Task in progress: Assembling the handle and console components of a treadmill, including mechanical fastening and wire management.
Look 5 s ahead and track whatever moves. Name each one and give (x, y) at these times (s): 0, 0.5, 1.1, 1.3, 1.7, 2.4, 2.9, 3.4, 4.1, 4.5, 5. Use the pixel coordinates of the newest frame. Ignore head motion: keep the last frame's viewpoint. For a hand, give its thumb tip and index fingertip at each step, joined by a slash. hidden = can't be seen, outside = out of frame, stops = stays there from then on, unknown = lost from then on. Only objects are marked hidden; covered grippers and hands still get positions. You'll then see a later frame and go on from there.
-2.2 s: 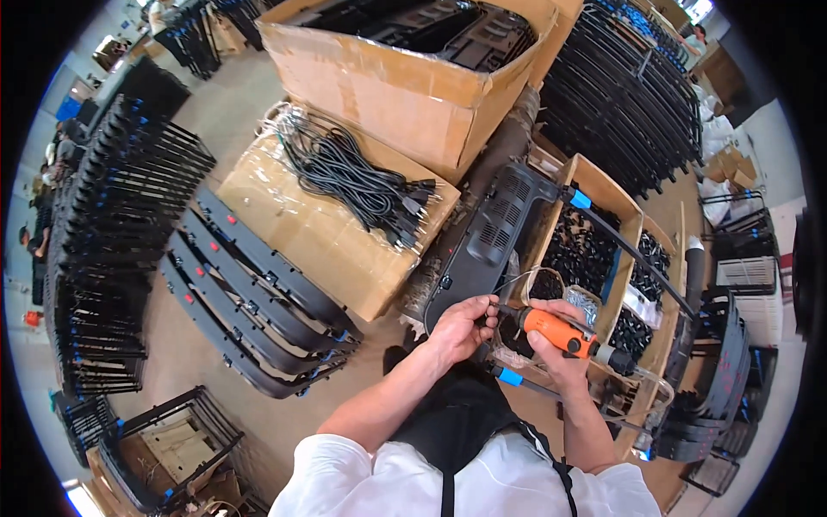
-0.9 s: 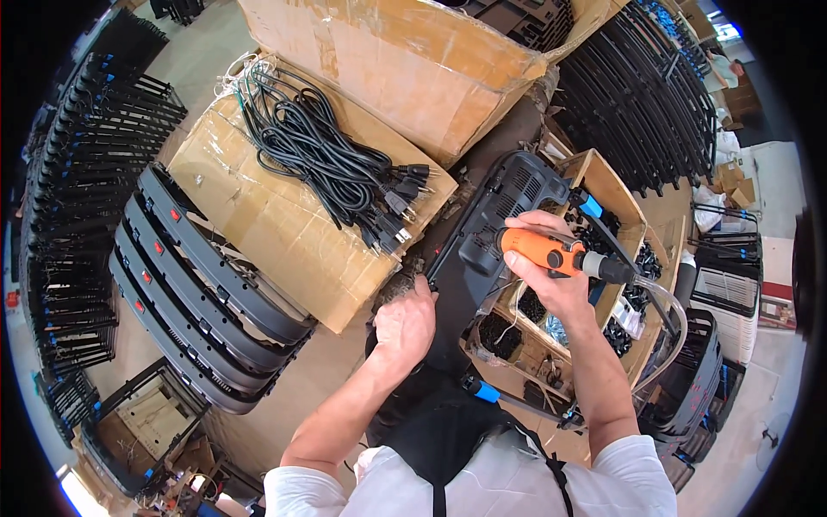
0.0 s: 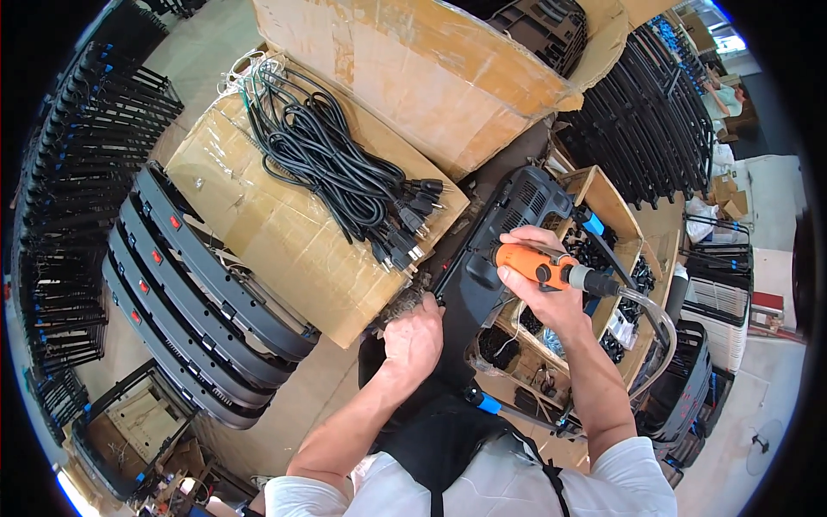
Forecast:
orange pneumatic screwdriver: (536, 266) (517, 263) (540, 280) (558, 340) (541, 435) (517, 467) (515, 435) (495, 425) (505, 429) (495, 437) (472, 412)
handful of small black screws: hidden hidden hidden (434, 363) (444, 406) (452, 429) (441, 427) (438, 414) (435, 397) (435, 395) (431, 391)
left hand: (440, 311)/(427, 310) (443, 311)/(427, 311) (442, 318)/(433, 317) (433, 342)/(445, 347) (449, 376)/(468, 384) (455, 397)/(470, 406) (447, 404)/(459, 411) (440, 399)/(450, 404) (443, 375)/(449, 383) (438, 369)/(447, 375) (432, 367)/(444, 374)
right hand: (503, 273)/(514, 236) (487, 270)/(492, 242) (506, 289)/(523, 252) (526, 342)/(552, 303) (516, 439)/(540, 409) (492, 465)/(512, 448) (491, 433)/(511, 412) (474, 426)/(481, 406) (478, 432)/(488, 408) (469, 438)/(482, 413) (452, 416)/(459, 391)

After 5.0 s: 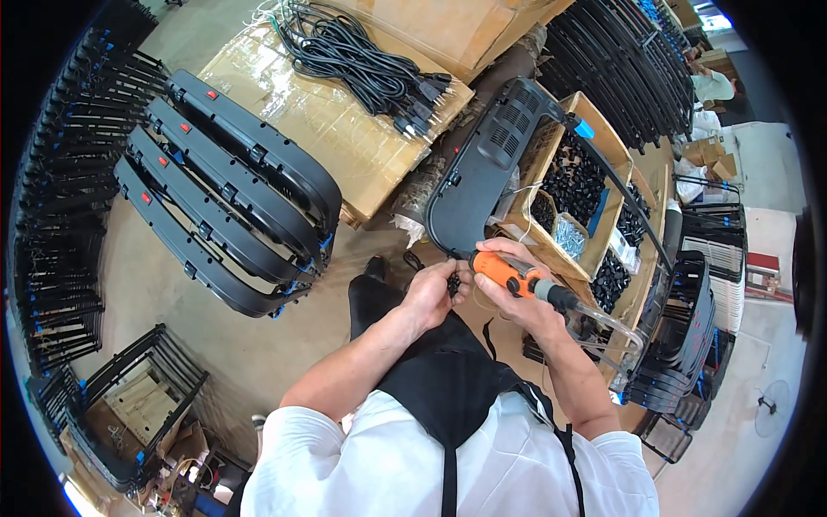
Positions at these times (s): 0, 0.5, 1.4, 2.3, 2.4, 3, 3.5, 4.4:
orange pneumatic screwdriver: (505, 275) (501, 274) (533, 241) (491, 210) (484, 207) (627, 179) (628, 124) (600, 100)
handful of small black screws: (454, 284) (452, 272) (449, 248) hidden hidden (542, 187) (571, 153) (550, 163)
left hand: (452, 257)/(465, 264) (452, 272)/(464, 279) (444, 212)/(463, 222) (448, 231)/(462, 238) (442, 226)/(457, 235) (540, 159)/(550, 166) (565, 134)/(576, 141) (550, 144)/(555, 149)
right hand: (484, 283)/(489, 252) (477, 282)/(480, 254) (501, 251)/(511, 211) (464, 219)/(466, 193) (463, 218)/(465, 190) (603, 182)/(611, 153) (612, 121)/(615, 106) (586, 105)/(584, 95)

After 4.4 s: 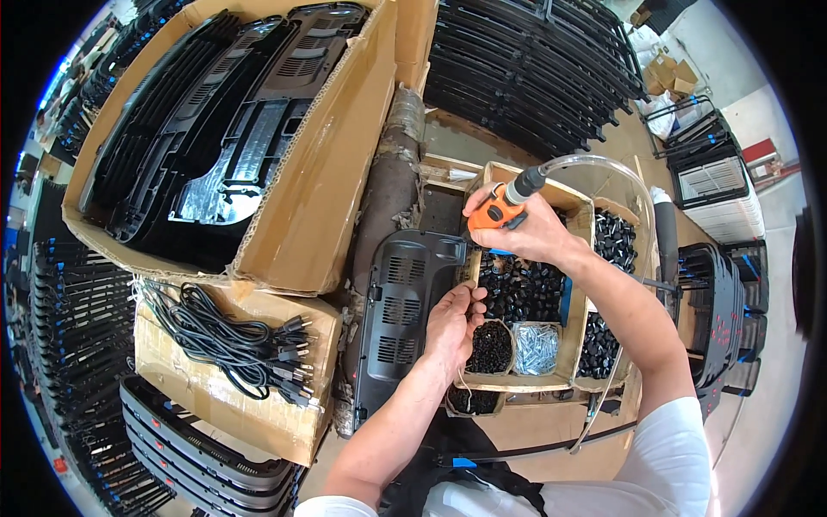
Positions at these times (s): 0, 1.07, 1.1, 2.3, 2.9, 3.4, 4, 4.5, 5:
orange pneumatic screwdriver: (499, 211) (519, 231) (517, 230) (467, 186) (463, 195) (479, 238) (426, 234) (415, 237) (597, 423)
handful of small black screws: (470, 310) (453, 271) (452, 270) (446, 309) (443, 306) (423, 286) (411, 283) (443, 375) (472, 412)
left hand: (463, 285)/(473, 283) (434, 245)/(447, 243) (432, 245)/(445, 241) (433, 279)/(446, 276) (423, 280)/(439, 275) (396, 265)/(409, 260) (388, 269)/(400, 260) (428, 356)/(443, 351) (475, 395)/(485, 395)
right hand: (478, 239)/(475, 216) (488, 256)/(483, 215) (486, 255)/(480, 214) (440, 223)/(431, 189) (437, 231)/(431, 203) (442, 280)/(427, 231) (392, 272)/(383, 238) (383, 280)/(372, 248) (563, 443)/(588, 399)

